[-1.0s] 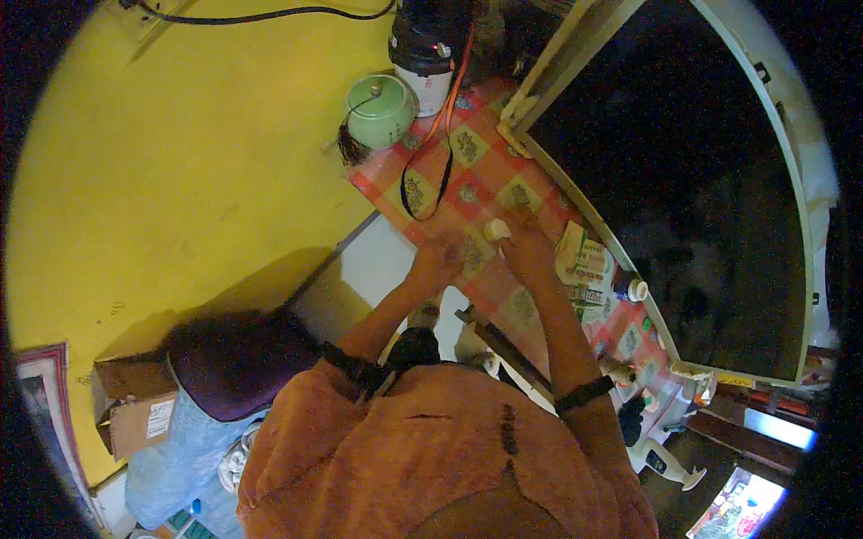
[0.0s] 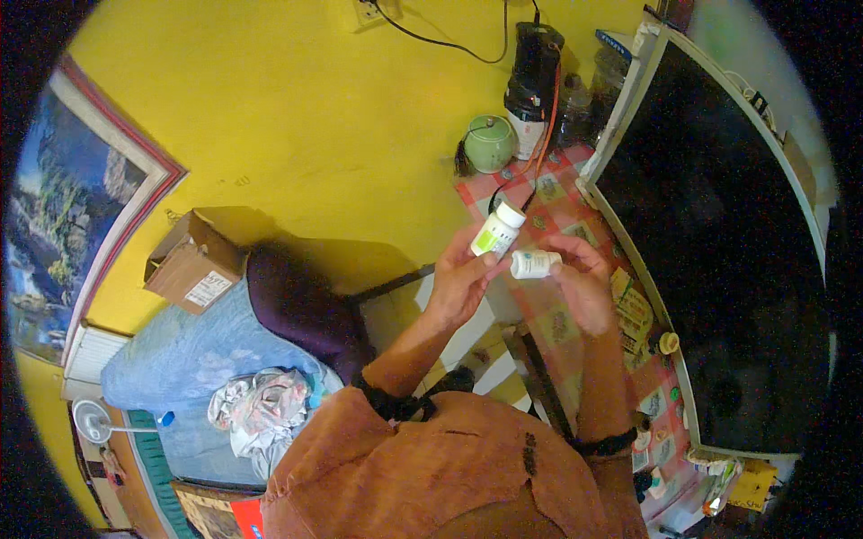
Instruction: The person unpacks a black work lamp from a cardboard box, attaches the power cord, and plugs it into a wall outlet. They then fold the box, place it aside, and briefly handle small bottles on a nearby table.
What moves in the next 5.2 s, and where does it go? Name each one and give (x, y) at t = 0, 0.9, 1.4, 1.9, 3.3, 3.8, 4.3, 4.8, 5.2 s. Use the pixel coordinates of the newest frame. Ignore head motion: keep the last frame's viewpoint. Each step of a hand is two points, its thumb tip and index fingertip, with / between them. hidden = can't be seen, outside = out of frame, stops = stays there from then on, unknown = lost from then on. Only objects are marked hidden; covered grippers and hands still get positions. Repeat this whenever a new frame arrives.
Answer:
white pill bottle with green label: (498, 230) (511, 270) (512, 341) (498, 324) (487, 290) (481, 286) (480, 271) stops
small white pill bottle with blue label: (535, 264) (543, 295) (509, 365) (488, 341) (478, 302) (471, 297) (469, 286) stops
wooden drawer: hidden hidden hidden (499, 272) (457, 276) stops
small orange jar: hidden (573, 247) (573, 247) (573, 247) (573, 247) (573, 247) (572, 248) (500, 277) (491, 291)
left hand: (490, 253)/(490, 225) (522, 299)/(514, 266) (495, 351)/(501, 332) (502, 262)/(503, 266) (420, 298)/(422, 297) (421, 296)/(423, 291) (425, 282)/(426, 276) (430, 287)/(435, 282) (448, 287)/(450, 282)
right hand: (552, 265)/(551, 240) (557, 299)/(555, 263) (516, 352)/(521, 328) (501, 335)/(511, 317) (485, 302)/(496, 287) (477, 300)/(492, 290) (549, 259)/(558, 251) (495, 278)/(507, 269) (468, 312)/(471, 298)

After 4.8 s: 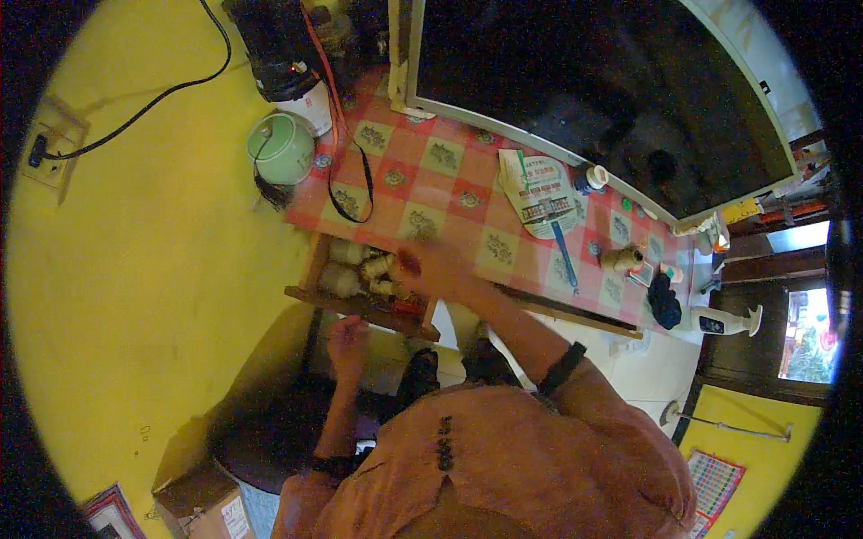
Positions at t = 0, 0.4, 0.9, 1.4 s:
small orange jar: (409, 261) (411, 278) (413, 296) (413, 296)
left hand: (359, 327)/(357, 318) (376, 315)/(371, 308) (386, 315)/(383, 308) (526, 304)/(526, 276)
right hand: (405, 267)/(406, 247) (403, 304)/(393, 290) (586, 285)/(588, 280) (600, 265)/(612, 246)

